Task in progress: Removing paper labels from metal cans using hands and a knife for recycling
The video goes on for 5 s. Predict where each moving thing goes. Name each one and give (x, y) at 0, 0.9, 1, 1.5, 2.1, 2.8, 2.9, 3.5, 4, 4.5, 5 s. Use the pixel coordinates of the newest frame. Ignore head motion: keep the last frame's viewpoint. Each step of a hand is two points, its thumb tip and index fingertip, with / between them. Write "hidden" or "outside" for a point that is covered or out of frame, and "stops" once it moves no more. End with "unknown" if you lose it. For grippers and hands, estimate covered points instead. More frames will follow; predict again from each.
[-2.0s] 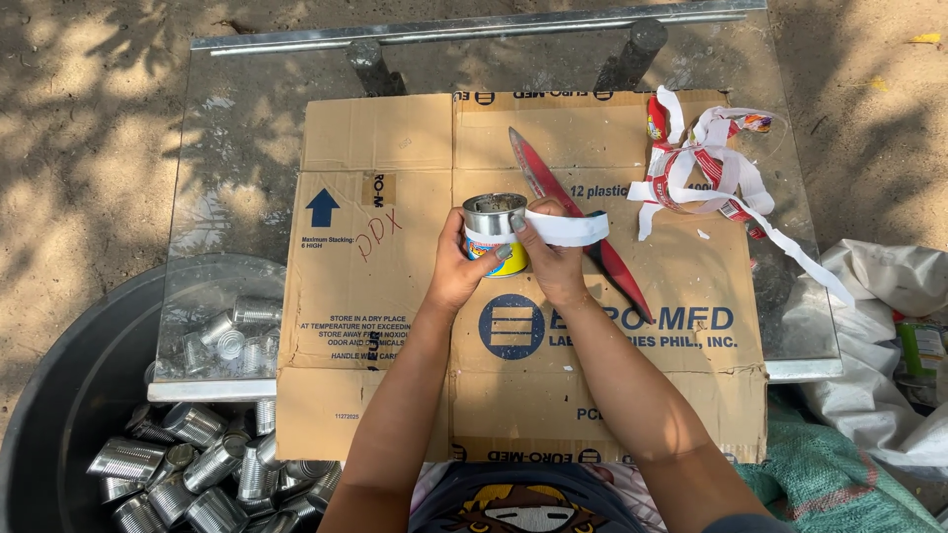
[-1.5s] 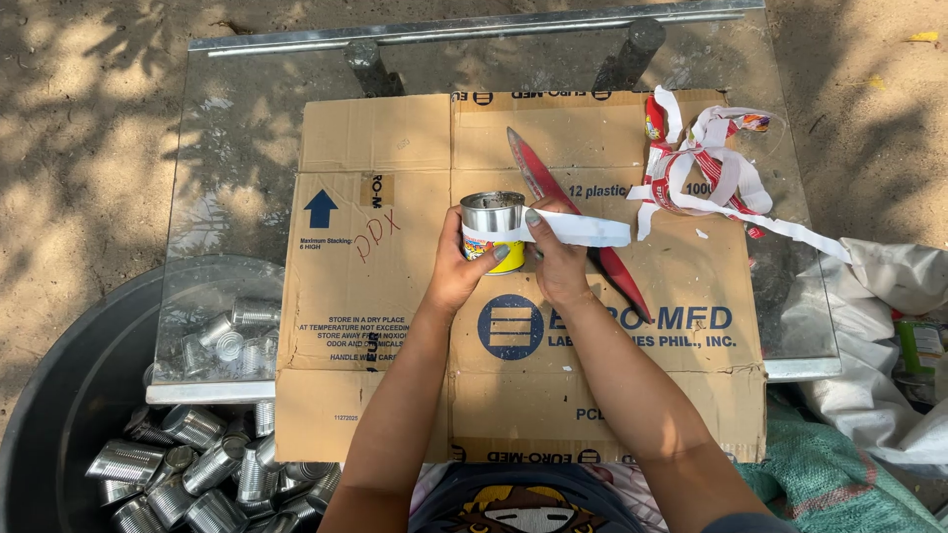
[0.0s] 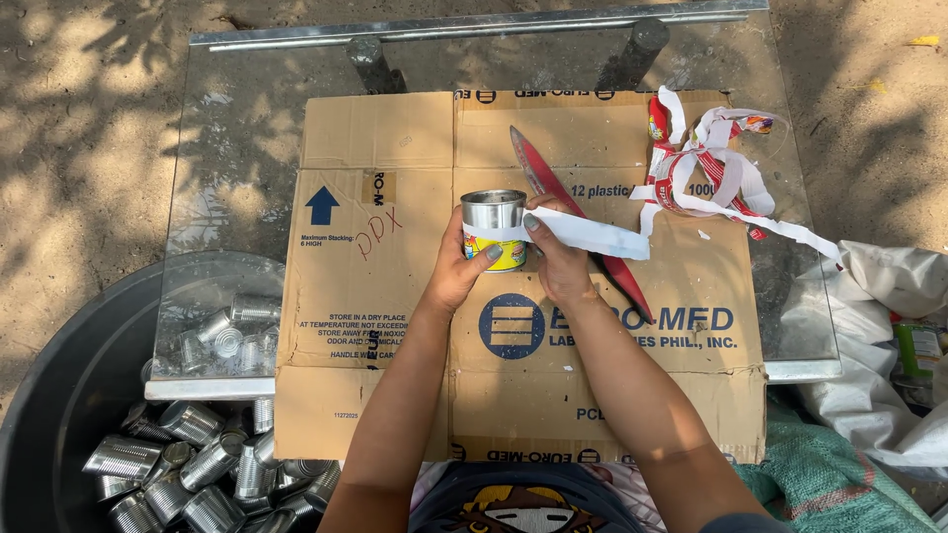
blue and yellow paper label with white back: (566, 230) (570, 221) (570, 221) (570, 222) (574, 219) (577, 235) (576, 236) (580, 231) stops
left hand: (499, 251)/(486, 210) (489, 247)/(485, 203) (492, 249)/(483, 205) (489, 247)/(485, 208) (494, 250)/(486, 213) (492, 251)/(487, 215) (491, 249)/(488, 216) (498, 249)/(490, 216) (494, 246)/(487, 209) (484, 238)/(484, 208) (484, 246)/(479, 205)

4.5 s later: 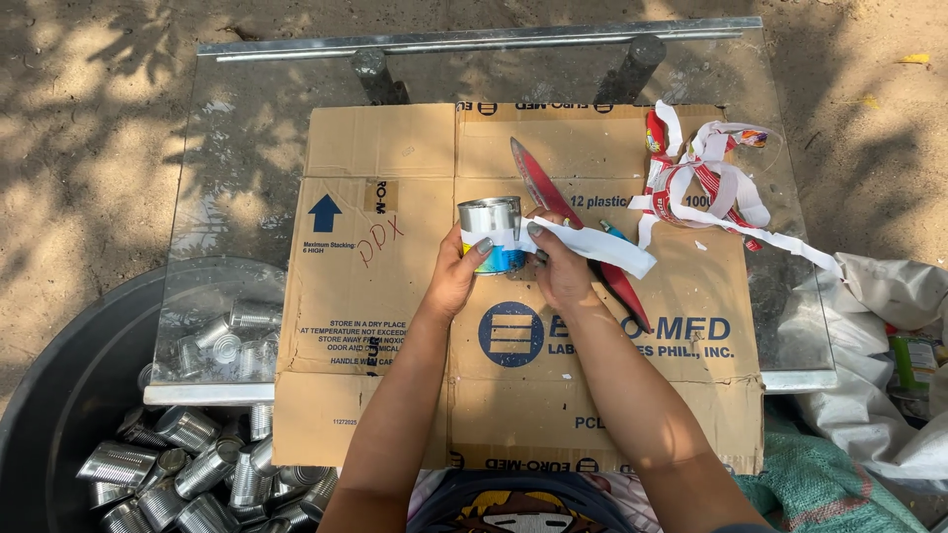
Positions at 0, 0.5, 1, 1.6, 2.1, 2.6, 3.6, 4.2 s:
right hand: (529, 227)/(547, 230) (531, 225)/(545, 225) (516, 230)/(527, 226) (514, 230)/(523, 236) (523, 227)/(540, 222) (510, 231)/(524, 216) (509, 230)/(518, 230) (515, 225)/(516, 235)

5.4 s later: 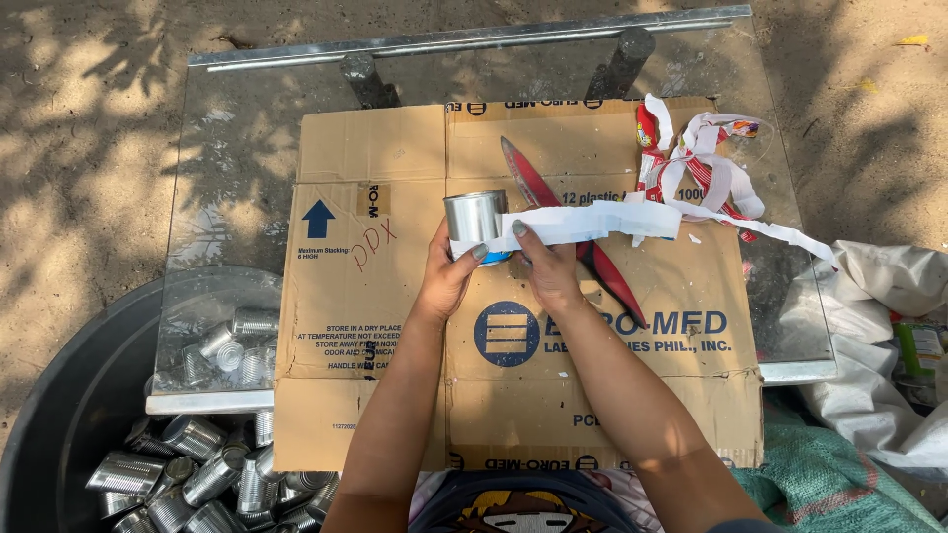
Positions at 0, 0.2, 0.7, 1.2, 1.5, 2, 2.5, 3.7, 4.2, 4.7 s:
blue and yellow paper label with white back: (598, 221) (594, 236) (601, 234) (602, 234) (602, 239) (606, 247) (608, 236) (611, 236) (611, 228) (615, 219)
right hand: (514, 227)/(530, 225) (497, 231)/(508, 228) (518, 232)/(528, 222) (513, 222)/(516, 224) (509, 231)/(509, 234) (511, 227)/(513, 237) (509, 232)/(513, 238) (516, 224)/(520, 229) (526, 221)/(535, 221) (527, 217)/(538, 214)

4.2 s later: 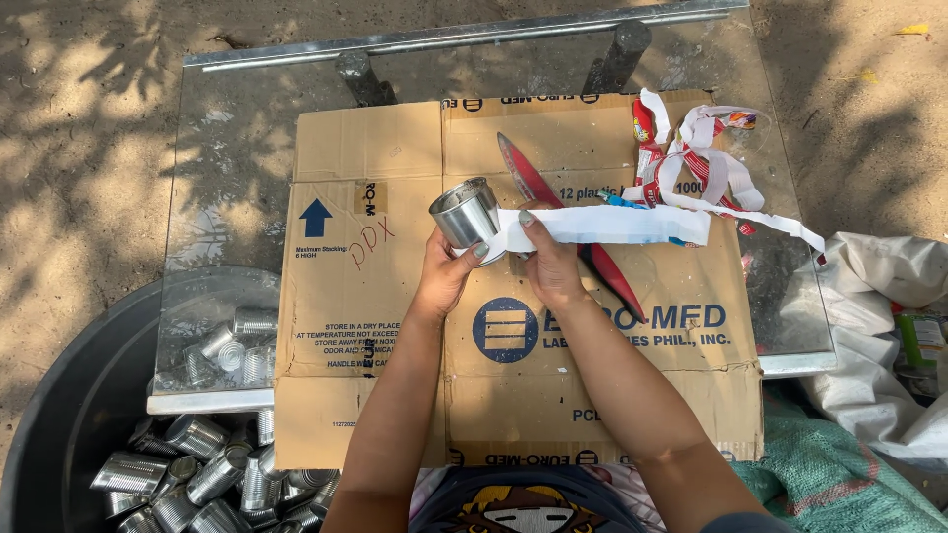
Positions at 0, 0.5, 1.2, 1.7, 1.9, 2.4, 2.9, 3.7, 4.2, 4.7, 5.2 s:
right hand: (524, 217)/(533, 217) (526, 214)/(536, 210) (480, 246)/(504, 221) (494, 227)/(504, 225) (506, 224)/(514, 223) (508, 221)/(516, 223) (487, 239)/(506, 217) (499, 242)/(506, 228) (508, 222)/(509, 224) (496, 228)/(510, 227) (496, 237)/(509, 219)

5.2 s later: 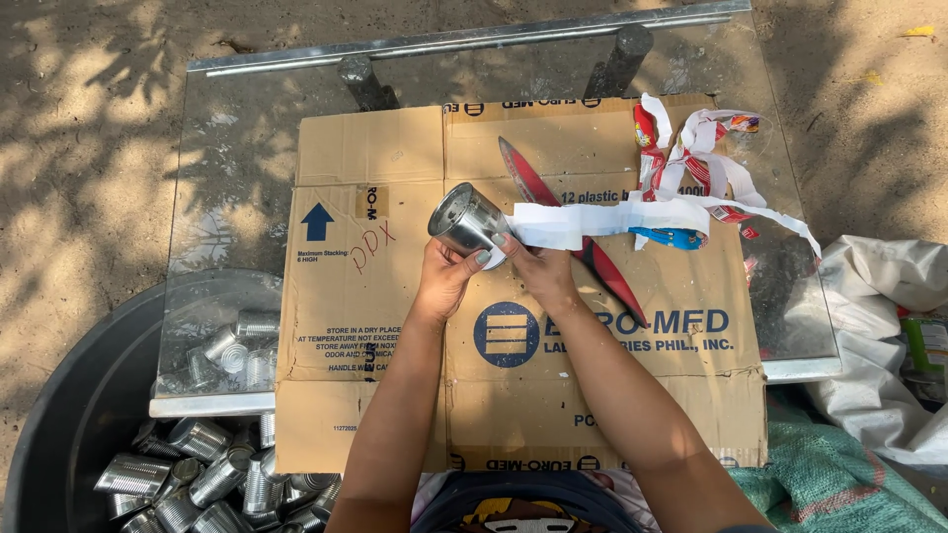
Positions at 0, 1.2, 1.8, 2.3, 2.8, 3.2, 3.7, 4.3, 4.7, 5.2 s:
small metal can: (470, 224) (460, 215) (443, 219) (440, 213) (451, 219) (446, 216) (461, 221) (442, 215) (442, 219) (452, 216)
blue and yellow paper label with white back: (613, 218) (610, 217) (608, 216) (592, 195) (559, 199) (536, 231) (534, 187) (544, 179) (537, 180) (693, 141)
left hand: (487, 260)/(469, 228) (453, 233)/(457, 208) (421, 229)/(452, 206) (423, 226)/(451, 196) (459, 238)/(449, 206) (452, 233)/(446, 208) (477, 236)/(457, 206) (425, 224)/(463, 215) (419, 223)/(462, 216) (430, 219)/(467, 216)
right hand: (498, 240)/(510, 222) (516, 221)/(516, 219) (542, 202)/(537, 219) (472, 261)/(495, 192) (499, 247)/(494, 216) (537, 269)/(523, 256) (588, 200)/(583, 176) (523, 227)/(561, 162) (586, 212)/(563, 178) (734, 116)/(740, 136)

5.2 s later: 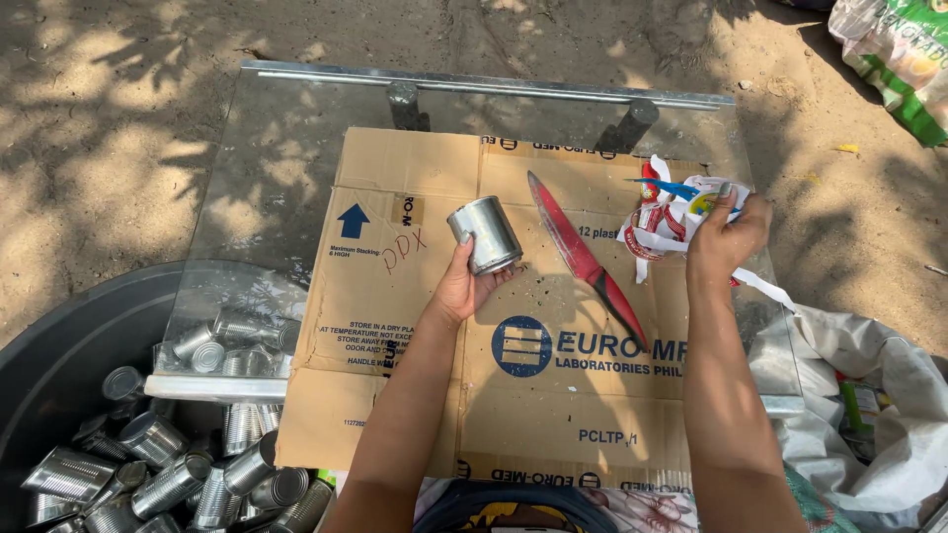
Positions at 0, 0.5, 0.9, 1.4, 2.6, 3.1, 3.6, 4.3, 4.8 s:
small metal can: (484, 234) (519, 250) (522, 259) (523, 265) (531, 282) (532, 282) (530, 284) (533, 282) (537, 287)
blue and yellow paper label with white back: (708, 197) (710, 216) stops
red kitchen knife: (584, 259) (584, 259) (590, 267) (607, 220) (556, 228) (559, 231) (557, 232) (566, 231) (565, 240)
left hand: (466, 233)/(496, 236) (496, 244)/(525, 243) (505, 252)/(518, 241) (503, 247)/(532, 252) (510, 252)/(538, 269) (513, 252)/(538, 267) (513, 256)/(539, 271) (515, 250)/(543, 270) (513, 269)/(530, 281)
right hand: (731, 186)/(733, 203) (686, 224)/(694, 190) (597, 284)/(604, 246) (616, 244)/(607, 234) (543, 271)/(551, 229) (546, 273)/(553, 234) (543, 275)/(553, 233) (550, 273)/(560, 235) (552, 279)/(556, 240)

